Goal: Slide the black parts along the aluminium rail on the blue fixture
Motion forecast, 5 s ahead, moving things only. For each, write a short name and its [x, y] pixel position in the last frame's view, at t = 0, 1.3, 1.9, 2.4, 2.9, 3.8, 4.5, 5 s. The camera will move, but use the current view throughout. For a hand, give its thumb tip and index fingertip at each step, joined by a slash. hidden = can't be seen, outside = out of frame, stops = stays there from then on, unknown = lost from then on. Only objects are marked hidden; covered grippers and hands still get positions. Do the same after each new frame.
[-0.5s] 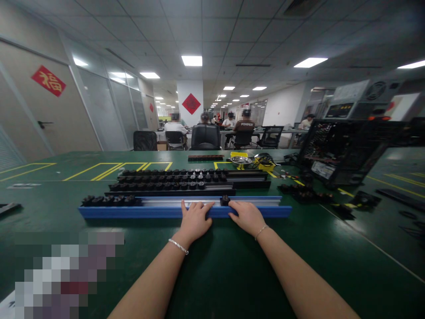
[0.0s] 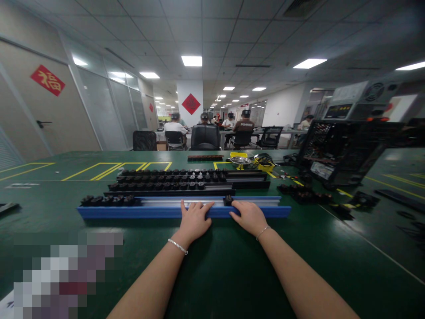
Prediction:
black plastic slider part: [228, 200] [233, 200] [238, 200] [239, 200] [240, 199] [243, 199] [245, 199] [247, 198]
right hand: [231, 212]/[232, 208] [230, 201]/[232, 196] [235, 201]/[236, 198] [235, 200]/[236, 198] [236, 200]/[238, 200] [240, 201]/[241, 197] [243, 201]/[244, 195] [245, 201]/[245, 194]

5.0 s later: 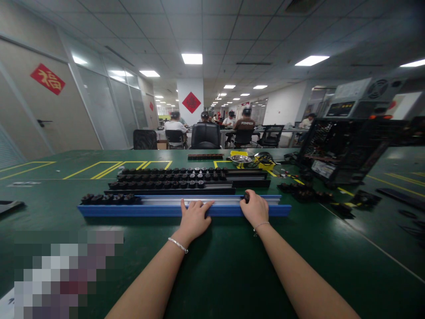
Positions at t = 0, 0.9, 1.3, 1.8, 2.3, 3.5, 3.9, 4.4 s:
black plastic slider part: [247, 197] [251, 197] [253, 197] [254, 197] [256, 197] [258, 197] [258, 197] [261, 197]
right hand: [245, 199]/[245, 192] [249, 200]/[250, 193] [250, 200]/[250, 195] [252, 200]/[252, 195] [253, 200]/[253, 194] [256, 200]/[255, 192] [256, 200]/[257, 192] [258, 199]/[260, 192]

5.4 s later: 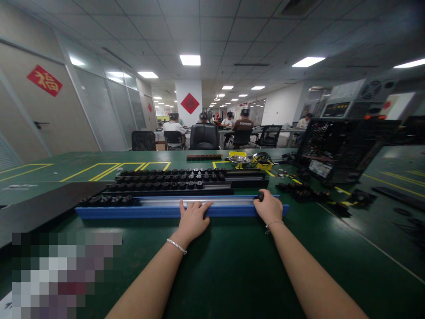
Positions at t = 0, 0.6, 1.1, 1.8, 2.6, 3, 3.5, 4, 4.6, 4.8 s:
black plastic slider part: [261, 197] [263, 197] [264, 197] [266, 197] [269, 197] [269, 197] [271, 197] stops
right hand: [259, 199]/[260, 192] [259, 199]/[261, 194] [261, 200]/[262, 194] [262, 200]/[263, 196] [265, 199]/[267, 195] [265, 200]/[267, 196] [266, 199]/[268, 195] stops

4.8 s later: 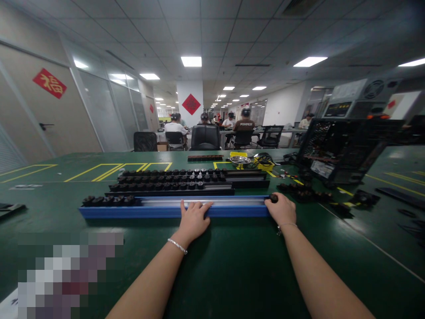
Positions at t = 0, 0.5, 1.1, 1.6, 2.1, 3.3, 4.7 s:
black plastic slider part: [274, 198] [275, 198] [277, 198] [278, 198] [280, 198] [281, 197] [288, 199]
right hand: [270, 200]/[271, 196] [270, 200]/[272, 194] [272, 199]/[276, 194] [273, 199]/[276, 194] [275, 200]/[277, 194] [276, 200]/[279, 194] [282, 200]/[286, 196]

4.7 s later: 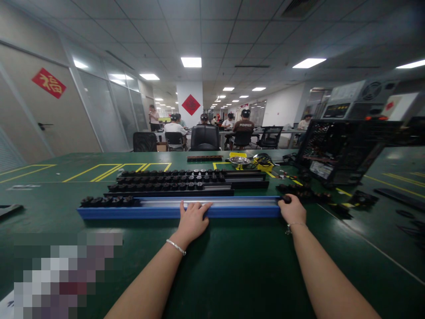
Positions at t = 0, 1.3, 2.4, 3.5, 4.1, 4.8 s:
black plastic slider part: [287, 199] [290, 199] hidden [329, 203] hidden hidden
left hand: [207, 217]/[212, 203] [207, 217]/[212, 204] [207, 217]/[212, 204] [205, 217]/[211, 204] [199, 210]/[201, 199] [144, 203]/[139, 200]

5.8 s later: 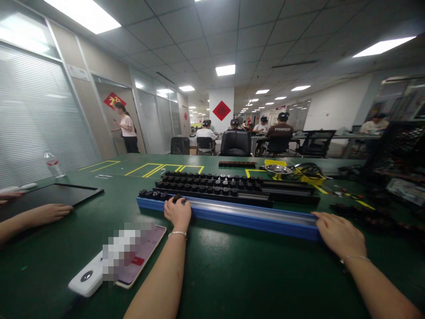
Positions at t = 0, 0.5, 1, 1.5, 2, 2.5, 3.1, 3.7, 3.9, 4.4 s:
black plastic slider part: [178, 199] [180, 199] [181, 199] [182, 200] [183, 200] [185, 199] [187, 199] [188, 200] stops
left hand: [185, 203]/[184, 200] [186, 203]/[186, 200] [187, 203]/[188, 200] [188, 203]/[188, 199] [190, 203]/[189, 200] [190, 203]/[191, 200] [192, 203]/[193, 201] stops

